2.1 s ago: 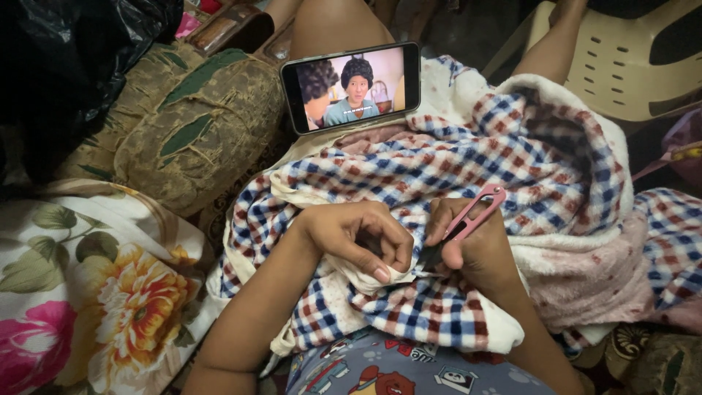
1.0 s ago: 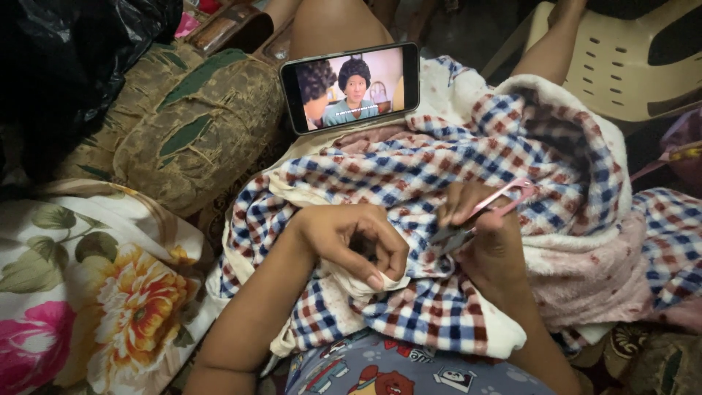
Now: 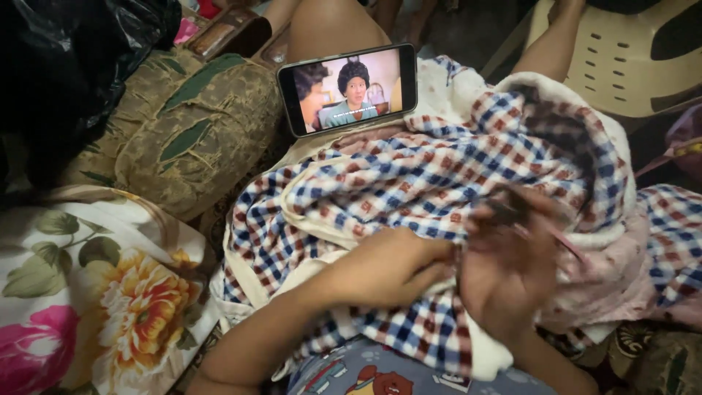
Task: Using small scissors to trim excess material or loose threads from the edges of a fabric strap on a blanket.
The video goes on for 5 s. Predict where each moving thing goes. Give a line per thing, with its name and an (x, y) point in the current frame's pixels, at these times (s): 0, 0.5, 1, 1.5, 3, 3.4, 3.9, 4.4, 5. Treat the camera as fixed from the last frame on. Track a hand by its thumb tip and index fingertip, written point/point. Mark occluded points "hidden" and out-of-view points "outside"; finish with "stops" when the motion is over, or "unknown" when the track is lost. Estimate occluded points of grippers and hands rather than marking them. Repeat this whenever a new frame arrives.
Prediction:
pink thread snips: (532, 225) (492, 206) (479, 214) (471, 212) (461, 215) (502, 222) (542, 310) (529, 213) (545, 219)
left hand: (441, 269)/(438, 275) (396, 263)/(401, 268) (389, 265)/(393, 271) (389, 263)/(394, 272) (385, 269)/(399, 277) (379, 272)/(399, 265) (463, 251)/(447, 265) (453, 266)/(460, 261) (426, 235)/(437, 217)
right hand: (534, 232)/(528, 202) (481, 182)/(474, 225) (426, 210)/(453, 242) (421, 217)/(449, 243) (412, 235)/(446, 245) (507, 204)/(486, 219) (524, 335)/(553, 275) (536, 195)/(519, 186) (524, 197)/(527, 201)

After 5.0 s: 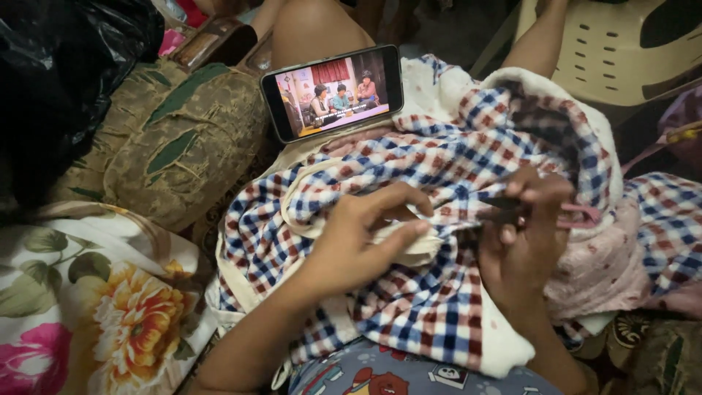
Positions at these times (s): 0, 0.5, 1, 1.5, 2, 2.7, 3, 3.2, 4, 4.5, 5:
pink thread snips: (537, 213) (491, 281) (547, 281) (643, 281) (497, 272) (506, 270) (505, 260) (528, 249) (483, 257) (472, 256) (483, 252)
checkered fleece blanket with cream straps: (432, 200) (431, 200) (436, 220) (439, 208) (434, 201) stops
left hand: (419, 232)/(430, 214) (426, 268)/(428, 241) (415, 213)/(414, 193) (441, 327)/(417, 302) (415, 313)/(408, 321) (419, 308)/(418, 313) (421, 313)/(422, 318) (423, 313)/(424, 318) (420, 319)/(420, 323) (420, 315)/(422, 318) (409, 314)/(410, 317)
right hand: (516, 191)/(519, 195) (452, 245)/(457, 222) (517, 225)/(509, 214) (560, 302)/(547, 283) (471, 294)/(452, 267) (474, 266)/(477, 281) (491, 232)/(479, 275) (484, 252)/(502, 271) (442, 262)/(473, 277) (430, 272)/(457, 284) (441, 263)/(469, 274)

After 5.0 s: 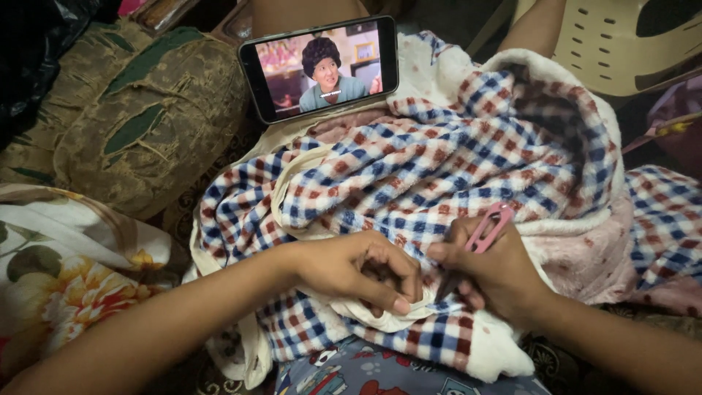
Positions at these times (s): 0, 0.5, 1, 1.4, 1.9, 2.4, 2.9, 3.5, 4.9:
pink thread snips: (478, 246) (473, 248) (469, 257) (469, 262) (471, 252) (478, 248) (471, 256) (477, 250) (470, 255)
left hand: (401, 313)/(402, 316) (397, 315)/(399, 317) (394, 314)/(398, 315) (389, 315)/(394, 316) (381, 312)/(386, 310) (377, 313)/(384, 308) (379, 312)/(386, 307) (373, 310)/(381, 304) (366, 318)/(374, 314)
right hand: (434, 257)/(463, 268) (435, 263)/(461, 267) (422, 290)/(443, 285) (422, 292)/(443, 288) (429, 277)/(448, 276) (439, 264)/(453, 266) (432, 283)/(441, 274) (437, 269)/(453, 267) (429, 276)/(442, 273)

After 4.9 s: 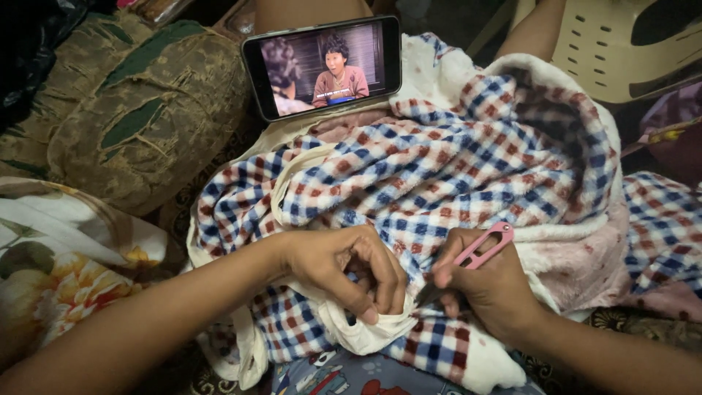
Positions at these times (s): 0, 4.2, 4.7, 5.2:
checkered fleece blanket with cream straps: (430, 197) (642, 211) (558, 226) (484, 240)
left hand: (368, 320)/(377, 317) outside (493, 384)/(639, 252) (287, 190)/(308, 180)

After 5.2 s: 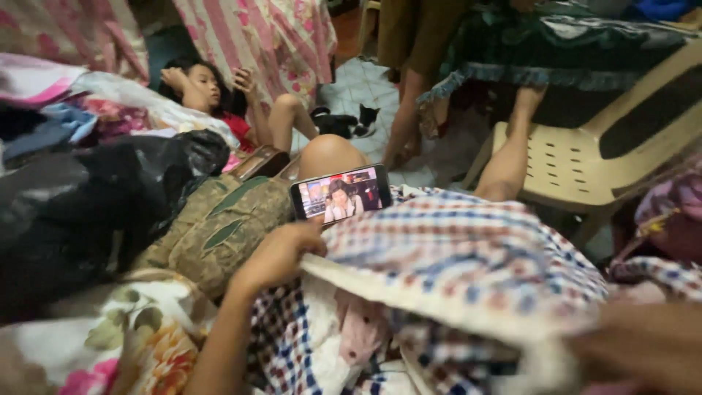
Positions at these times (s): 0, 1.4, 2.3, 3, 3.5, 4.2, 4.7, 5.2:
pink thread snips: hidden (546, 392) (631, 345) (530, 295) (524, 296) (525, 292) (519, 298) (516, 300)
checkered fleece blanket with cream straps: (450, 285) (460, 280) (462, 278) stops
left hand: (309, 260)/(322, 253) (419, 281)/(422, 263) (486, 347)/(477, 336) (476, 361)/(458, 325) (475, 364)/(458, 328) (471, 368)/(456, 333) stops
right hand: (568, 374)/(543, 355) (520, 374)/(501, 339) (583, 356)/(573, 334) (498, 277)/(510, 312) (486, 285)/(501, 315) (486, 286)/(504, 314) (481, 293)/(505, 320) (476, 295)/(505, 321)

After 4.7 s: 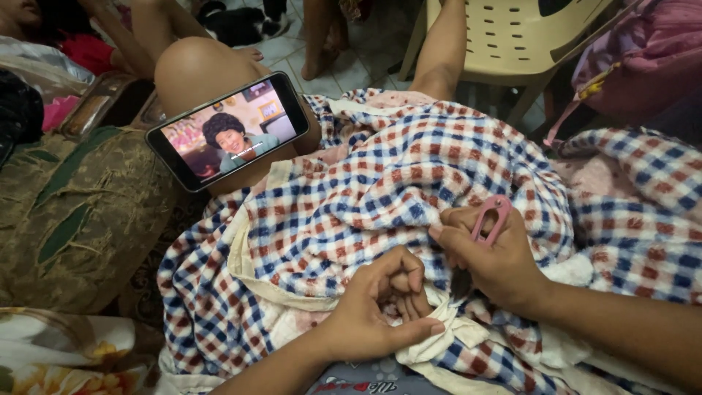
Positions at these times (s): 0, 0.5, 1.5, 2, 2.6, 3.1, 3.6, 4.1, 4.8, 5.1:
pink thread snips: (484, 233) (481, 237) (523, 224) (465, 244) (458, 238) (446, 243) (458, 232) (447, 242) (445, 248) (461, 234)
left hand: (435, 329)/(416, 291) (434, 330)/(415, 292) (432, 337)/(413, 299) (415, 334)/(392, 293) (409, 344)/(392, 300) (409, 346)/(390, 303) (402, 355)/(388, 309) (402, 355)/(388, 312) (395, 358)/(383, 312) (363, 344)/(365, 324)
right hand: (438, 235)/(469, 262) (433, 239)/(470, 264) (472, 233)/(481, 247) (448, 214)/(454, 256) (422, 225)/(434, 259) (405, 238)/(432, 276) (420, 223)/(432, 257) (405, 245)/(436, 277) (406, 255)/(444, 277) (422, 235)/(438, 260)

